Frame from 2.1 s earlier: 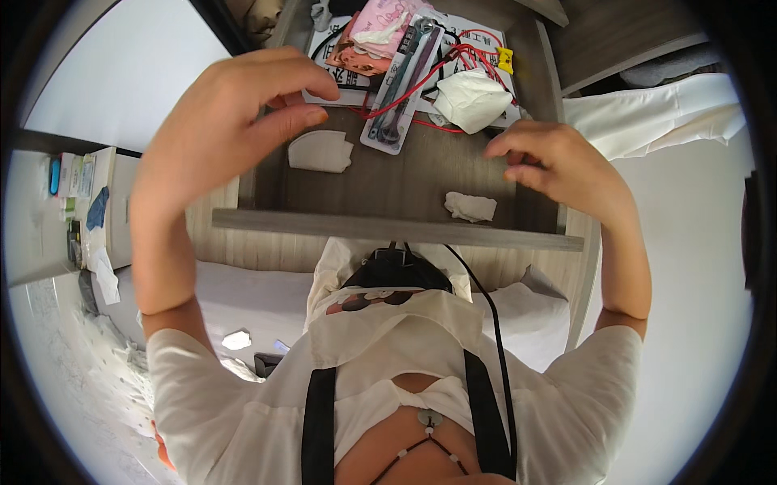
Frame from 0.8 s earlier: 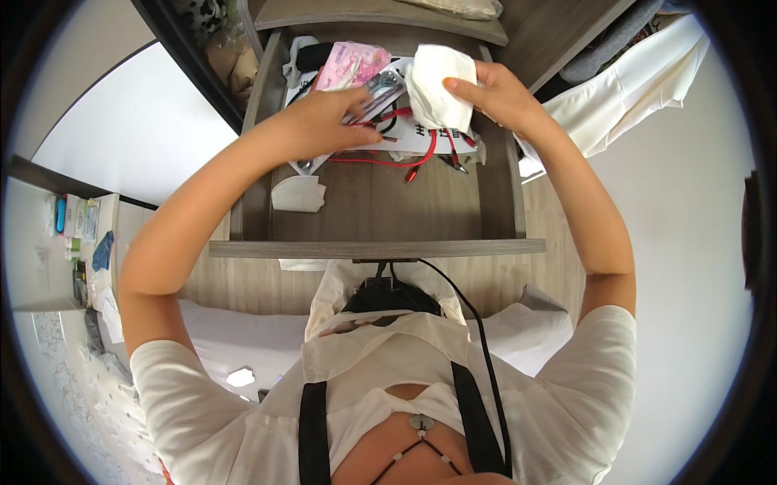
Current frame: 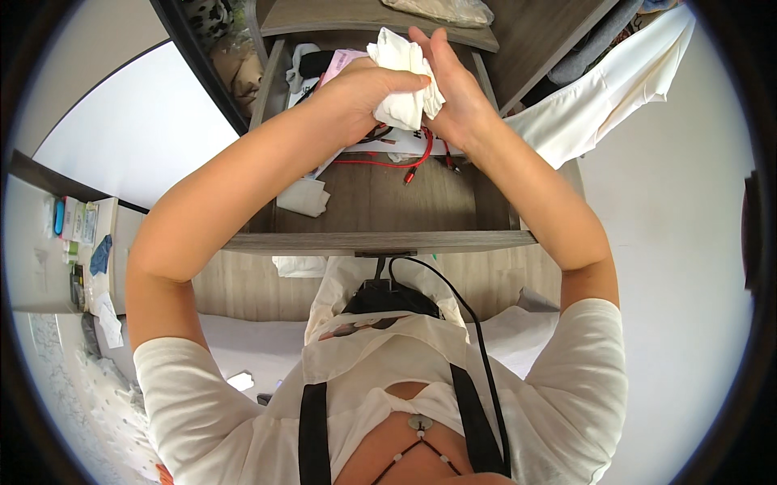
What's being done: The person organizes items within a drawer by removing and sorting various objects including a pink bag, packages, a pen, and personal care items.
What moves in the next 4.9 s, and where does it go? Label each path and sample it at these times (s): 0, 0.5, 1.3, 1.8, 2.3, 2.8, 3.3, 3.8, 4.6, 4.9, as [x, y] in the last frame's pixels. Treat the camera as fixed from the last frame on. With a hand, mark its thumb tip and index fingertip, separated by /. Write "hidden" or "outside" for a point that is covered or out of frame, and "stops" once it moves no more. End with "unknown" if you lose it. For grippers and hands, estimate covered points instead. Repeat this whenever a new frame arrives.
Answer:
large white tissue: [403, 80] [359, 89] [304, 90] [316, 90] [270, 86] [279, 31] [254, 65] [269, 54] [346, 124] [343, 120]
small yellow packet: [449, 98] [449, 98] [415, 87] [353, 96] [304, 71] [298, 8] [304, 2] stops
pink tissue pack: [345, 63] [345, 63] [345, 63] [345, 63] [345, 63] [365, 87] [403, 89] [404, 79] [405, 67] [404, 77]
packaged toothbrush: [326, 148] [326, 148] [326, 148] [326, 148] [339, 138] [361, 156] [371, 68] [346, 62] [384, 88] [371, 88]
red multi-head charging cable: [422, 150] [422, 150] [422, 150] [422, 150] [422, 150] [393, 157] [380, 128] [403, 137] [413, 147] [413, 147]
brown snack wrapper: [317, 110] [317, 110] [317, 110] [317, 110] [317, 110] [317, 110] [351, 105] [350, 107] [377, 121] [377, 121]
black cable: [376, 133] [376, 133] [376, 133] [376, 133] [376, 133] [376, 133] hidden hidden [430, 103] [413, 109]
left hand: [424, 81]/[425, 70] [375, 91]/[379, 78] [337, 95]/[339, 87] [350, 105]/[346, 96] [297, 81]/[297, 82] [296, 15]/[296, 15] [273, 48]/[271, 42] [297, 54]/[291, 45] [341, 136]/[348, 116] [338, 135]/[341, 115]
right hand: [441, 31]/[403, 35] [426, 43]/[409, 38] [410, 91]/[405, 82] [370, 88]/[359, 80] [381, 139]/[349, 93] [399, 144]/[385, 124] [418, 83]/[414, 60] [389, 95]/[374, 48] [448, 92]/[446, 91] [421, 80]/[407, 71]

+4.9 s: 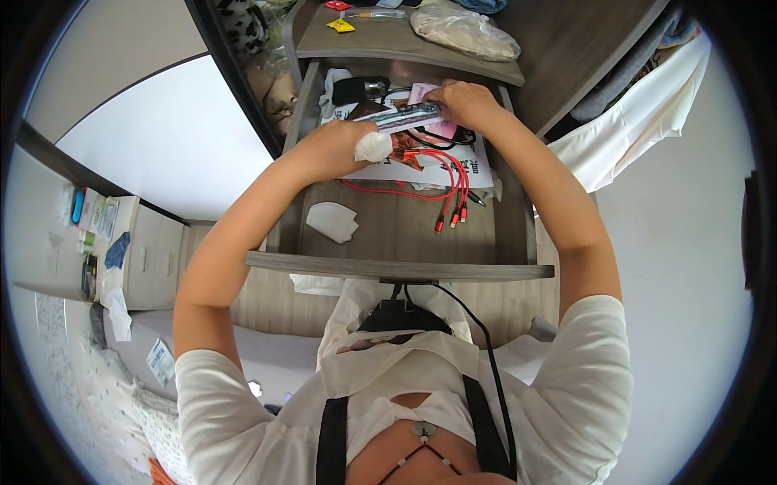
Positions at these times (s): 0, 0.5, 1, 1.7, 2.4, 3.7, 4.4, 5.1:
large white tissue: [373, 147] [360, 119] [345, 100] [232, 142] [250, 124] [330, 102] [317, 101] [317, 98]
pink tissue pack: [432, 107] [431, 113] [431, 109] [310, 125] [318, 95] [391, 86] [372, 73] [370, 68]
packaged toothbrush: [401, 118] [403, 163] [397, 146] [397, 146] [395, 124] hidden [422, 111] [422, 111]
red multi-head charging cable: [449, 179] [449, 179] [449, 179] [449, 179] [449, 179] [441, 151] [455, 129] [453, 122]
brown snack wrapper: [406, 150] [390, 135] [380, 116] [393, 122] [407, 98] hidden hidden hidden
white paper with black characters: [425, 166] [425, 166] [425, 166] [425, 166] [425, 166] [407, 136] [411, 134] [386, 129]
translucent white mesh net: [485, 189] [485, 189] [485, 189] [485, 189] [485, 189] [485, 189] [485, 189] [472, 199]
black cable: [439, 138] [411, 124] [404, 118] hidden hidden hidden hidden hidden
left hand: [367, 161]/[371, 142] [375, 139]/[373, 123] [367, 122]/[366, 98] [277, 143]/[261, 134] [286, 113]/[275, 108] [357, 87]/[359, 86] [336, 83]/[338, 80] [336, 78]/[342, 71]
right hand: [448, 110]/[434, 101] [459, 185]/[445, 166] [442, 115]/[449, 95] [410, 114]/[402, 73] [434, 145]/[422, 113] [453, 121]/[454, 111] [453, 80]/[463, 87] [446, 176]/[443, 178]

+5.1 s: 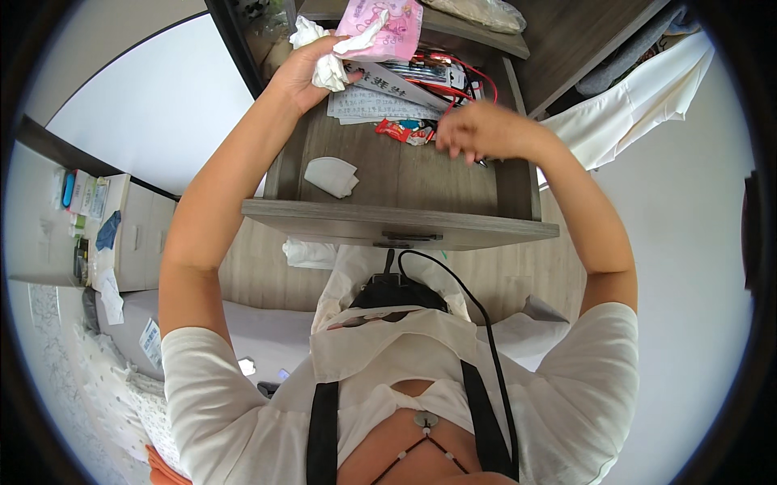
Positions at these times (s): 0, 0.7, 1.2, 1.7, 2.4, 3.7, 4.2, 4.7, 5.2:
large white tissue: [322, 58] [328, 57] [323, 60] [325, 61] [308, 77] [347, 141] [346, 143] [351, 146] [353, 148]
pink tissue pack: [380, 28] [387, 31] [383, 33] [385, 36] [379, 68] [375, 58] [381, 58] stops
white paper with black characters: [395, 87] [397, 87] [397, 87] [400, 90] [415, 130] stops
black pen: [470, 154] [463, 146] [474, 106] [480, 123] [496, 126] [487, 159] [450, 155] [455, 166] [479, 150]
translucent white mesh net: [483, 163] [469, 170] [453, 131] [453, 138] [454, 190] stops
left hand: [343, 38]/[349, 33] [349, 40]/[355, 33] [344, 40]/[348, 35] [349, 43]/[350, 36] [346, 70]/[337, 59] [344, 103]/[359, 88] [350, 102]/[366, 87] [355, 105]/[374, 84] [354, 106]/[375, 83]
right hand: [452, 140]/[449, 143] [475, 156]/[474, 150] [476, 104]/[471, 108] [496, 140]/[472, 82] [495, 132]/[495, 60] [490, 158]/[463, 142] [425, 153]/[422, 146] [428, 168]/[431, 155] [458, 150]/[457, 140]

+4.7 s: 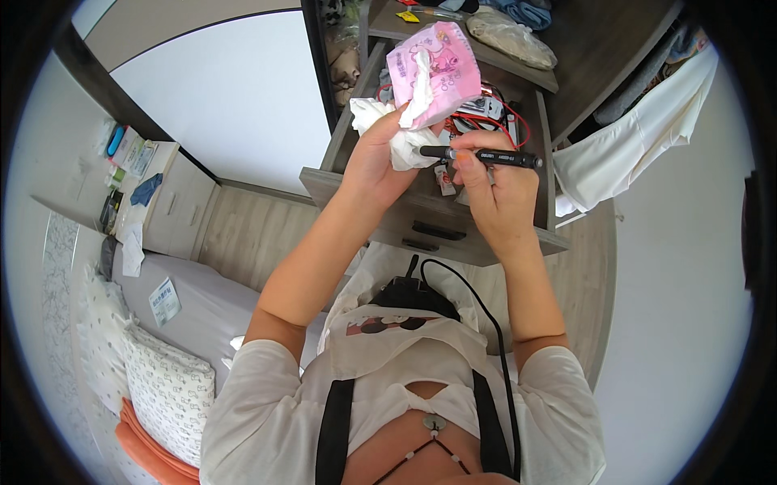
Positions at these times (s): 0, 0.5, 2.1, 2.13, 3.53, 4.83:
large white tissue: [398, 138] [400, 140] [321, 94] [319, 91] [352, 97] [352, 97]
pink tissue pack: [433, 74] [430, 71] [375, 54] [374, 57] [409, 70] [409, 70]
white paper with black characters: [450, 130] [450, 130] [450, 130] [450, 130] [409, 124] [433, 128]
black pen: [478, 155] [498, 145] [541, 146] [536, 149] [466, 203] [466, 203]
small blue toy figure: [443, 151] [443, 151] [443, 151] [443, 151] [438, 159] [433, 190]
left hand: [406, 105]/[423, 93] [405, 105]/[423, 92] [335, 68]/[346, 61] [338, 69]/[347, 62] [376, 80]/[374, 72] [377, 83]/[372, 74]
right hand: [457, 154]/[461, 147] [482, 142]/[482, 138] [537, 159]/[549, 110] [534, 163]/[542, 113] [450, 155]/[425, 150] [435, 164]/[428, 158]

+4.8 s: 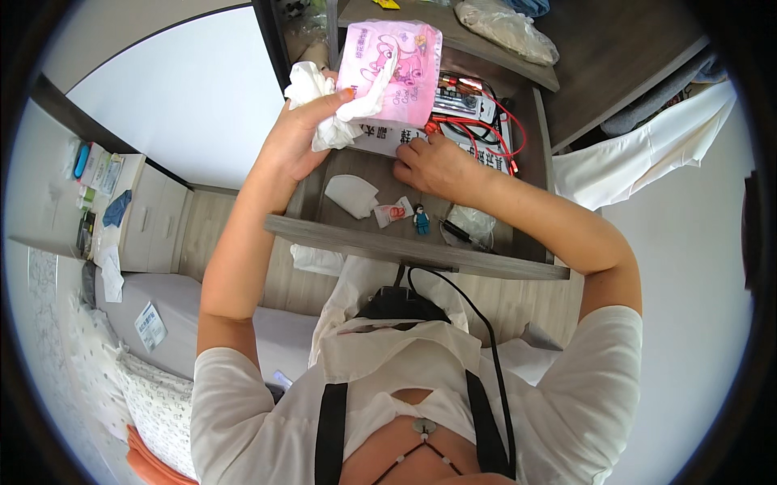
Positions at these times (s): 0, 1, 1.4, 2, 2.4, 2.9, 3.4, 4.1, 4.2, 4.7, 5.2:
large white tissue: [321, 109] [320, 109] [322, 109] [321, 108] [319, 108] [318, 110] [317, 108] [313, 106] [321, 105] [324, 104] [298, 115]
pink tissue pack: [390, 73] [386, 68] [390, 69] [386, 71] [387, 73] [389, 74] [388, 76] [393, 82] [401, 88] [403, 90] [400, 67]
white paper with black characters: [419, 141] [400, 134] [399, 136] [425, 147] stops
translucent white mesh net: [471, 223] [471, 223] [471, 223] [471, 223] [473, 216] [458, 177] [470, 161] [485, 116] [494, 120] [483, 156] [438, 124]
red candy wrapper: [418, 168] [418, 168] [389, 183] [491, 126] [493, 207] [498, 176] [503, 158] [519, 108] [525, 107] [517, 127] [487, 98]
left hand: [350, 91]/[344, 78] [348, 89]/[341, 74] [348, 90]/[344, 74] [347, 92]/[347, 78] [347, 91]/[345, 75] [350, 92]/[345, 78] [347, 92]/[345, 77] [353, 100]/[344, 84] [358, 102]/[348, 86] [361, 101]/[353, 85] [327, 101]/[343, 86]
right hand: [420, 174]/[412, 168] [418, 169]/[408, 159] [405, 184]/[393, 170] [493, 116]/[470, 111] [479, 212]/[465, 187] [472, 187]/[475, 182] [487, 166]/[474, 159] [494, 112]/[500, 101] [499, 110]/[506, 109] [489, 140]/[473, 117] [427, 100]/[425, 62]

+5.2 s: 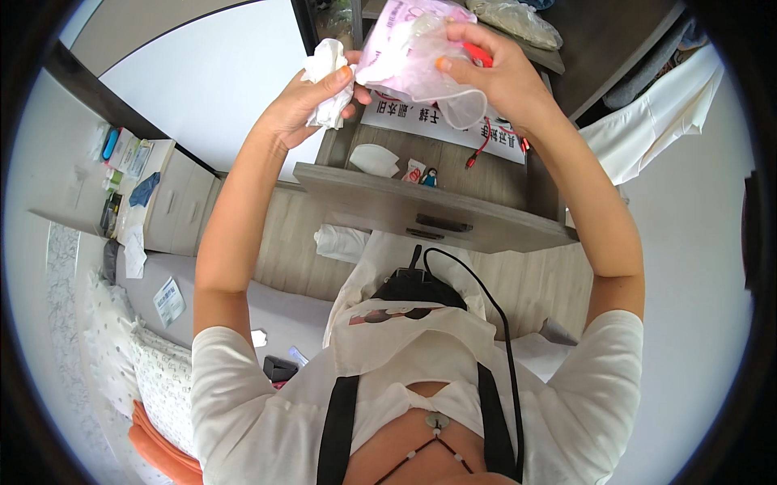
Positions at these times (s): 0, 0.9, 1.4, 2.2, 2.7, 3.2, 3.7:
large white tissue: [328, 82] [317, 67] [345, 79] [344, 80] [318, 69] [301, 78] [317, 74]
pink tissue pack: [413, 44] [367, 62] [393, 65] [388, 55] [348, 35] [329, 40] [343, 42]
translucent white mesh net: [443, 80] [380, 77] [392, 91] [394, 90] [379, 72] [368, 77] [376, 80]
red candy wrapper: [478, 53] [435, 183] [437, 169] [462, 172] [453, 163] [498, 65] [519, 41]
white sachet with red logo: [414, 172] [414, 172] [419, 156] [447, 169] [441, 158] [489, 57] [516, 33]
small blue toy figure: [430, 178] [430, 178] [434, 181] [440, 184] [453, 188] stops
clear bag with beige contents: [518, 22] [518, 22] [518, 22] [518, 22] [518, 22] [518, 22] [505, 7]
left hand: [353, 68]/[366, 63] [353, 71]/[350, 59] [372, 86]/[368, 64] [373, 89]/[365, 71] [352, 72]/[344, 58] [337, 77]/[329, 61] [348, 80]/[342, 61]
right hand: [436, 68]/[434, 40] [450, 192]/[406, 166] [442, 173]/[426, 158] [460, 186]/[455, 174] [452, 172]/[439, 163] [484, 70]/[488, 53] [513, 39]/[522, 39]

